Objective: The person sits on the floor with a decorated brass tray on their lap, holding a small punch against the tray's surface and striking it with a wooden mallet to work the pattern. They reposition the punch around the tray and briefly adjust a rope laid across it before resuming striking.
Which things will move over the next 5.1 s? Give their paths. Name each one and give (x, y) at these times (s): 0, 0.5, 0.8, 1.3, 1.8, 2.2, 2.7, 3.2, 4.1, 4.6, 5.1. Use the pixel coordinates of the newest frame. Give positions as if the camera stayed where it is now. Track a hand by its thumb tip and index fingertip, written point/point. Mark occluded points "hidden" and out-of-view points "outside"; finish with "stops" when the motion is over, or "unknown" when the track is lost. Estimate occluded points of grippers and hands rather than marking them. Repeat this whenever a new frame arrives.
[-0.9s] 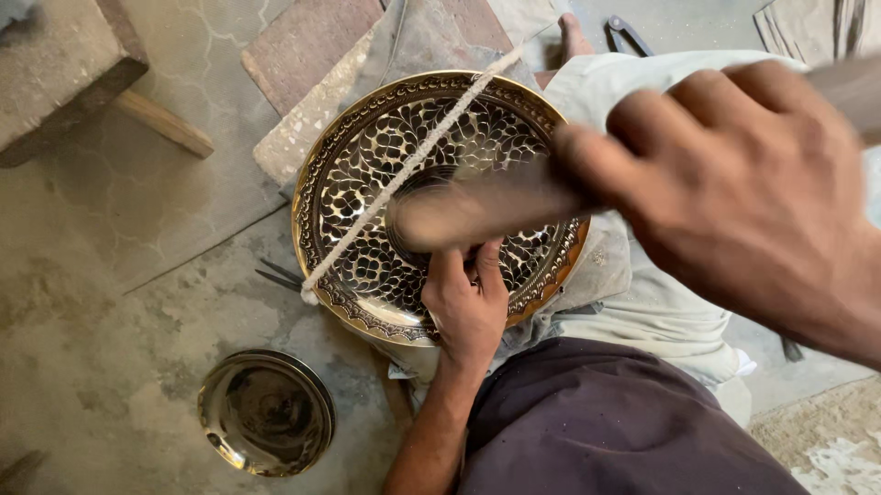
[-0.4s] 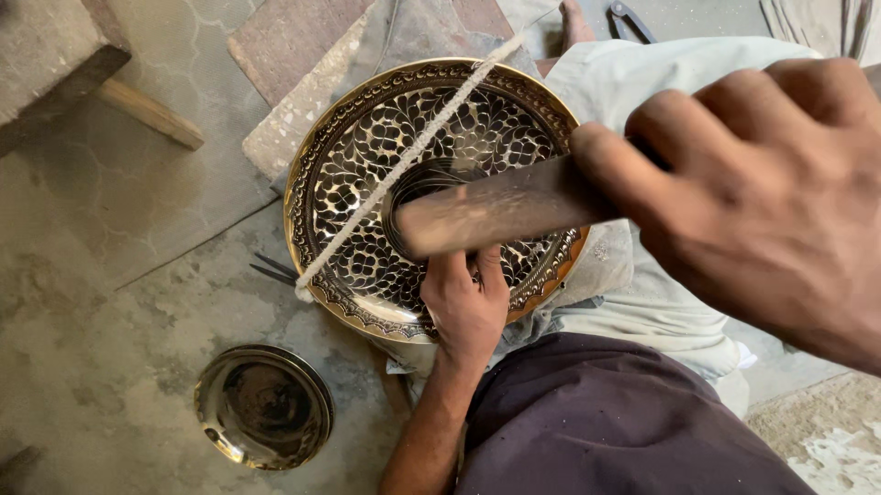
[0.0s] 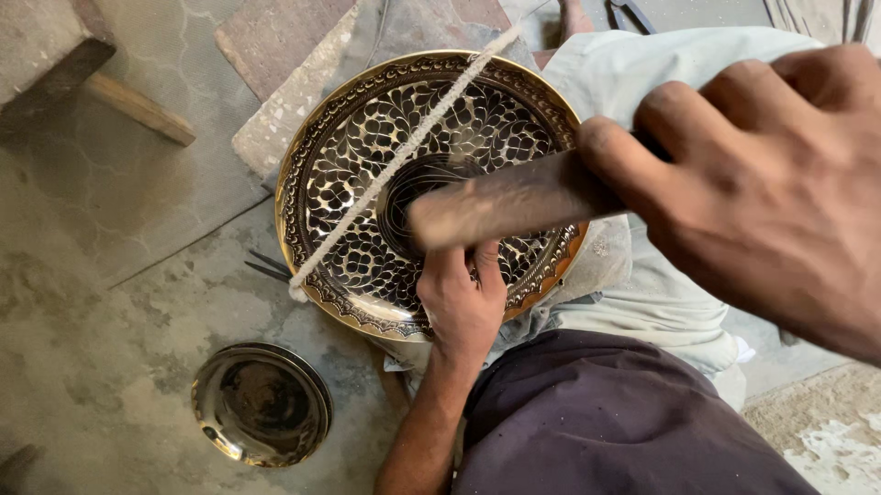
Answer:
wooden mallet stick: (578, 184) (585, 180) (578, 151) (591, 132) (612, 129) (690, 63) (713, 69) (719, 84) (659, 184) (706, 138) (665, 128)
small metal punch: hidden hidden (473, 227) (478, 225) (482, 222) (486, 220) (489, 219) (491, 220) (494, 223) (480, 214) (474, 216)
left hand: (491, 234)/(480, 230) (496, 231)/(478, 230) (498, 232)/(482, 227) (501, 229)/(482, 222) (506, 228)/(480, 204) (508, 227)/(485, 209) (508, 229)/(490, 208) (508, 230)/(490, 208) (508, 230)/(494, 209) (501, 223)/(484, 200) (495, 228)/(474, 206)
right hand: (634, 175)/(595, 122) (666, 185)/(614, 127) (627, 168)/(605, 97) (641, 158)/(604, 87) (681, 164)/(642, 94) (654, 143)/(662, 74) (664, 139)/(668, 84) (668, 167)/(673, 98) (706, 201)/(688, 148) (665, 203)/(715, 137) (578, 202)/(616, 109)

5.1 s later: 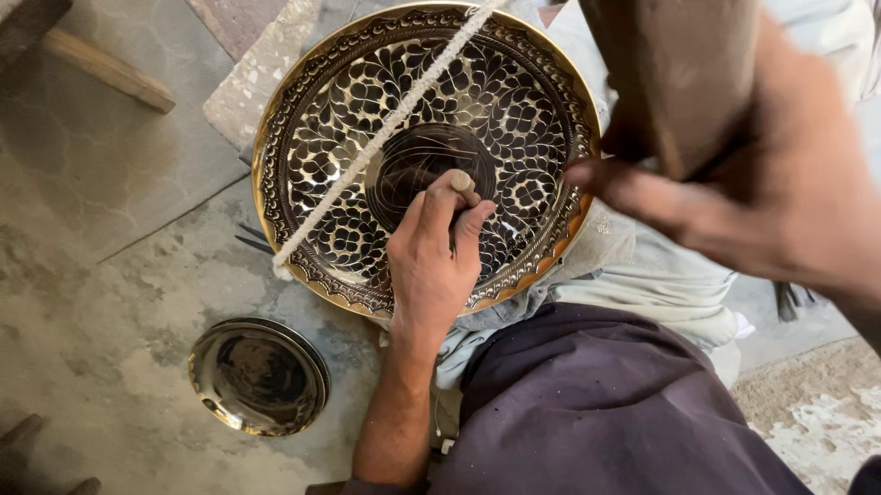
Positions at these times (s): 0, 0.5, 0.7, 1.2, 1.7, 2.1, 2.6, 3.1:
wooden mallet stick: (684, 89) (564, 124) (573, 141) (575, 137) (582, 140) (614, 89) (577, 124) (613, 198)
right hand: (581, 177)/(627, 66) (615, 167)/(599, 87) (629, 141)/(609, 101) (623, 155)/(613, 107) (635, 134)/(626, 111) (590, 152)/(626, 83) (619, 188)/(633, 115) (691, 220)/(686, 165)

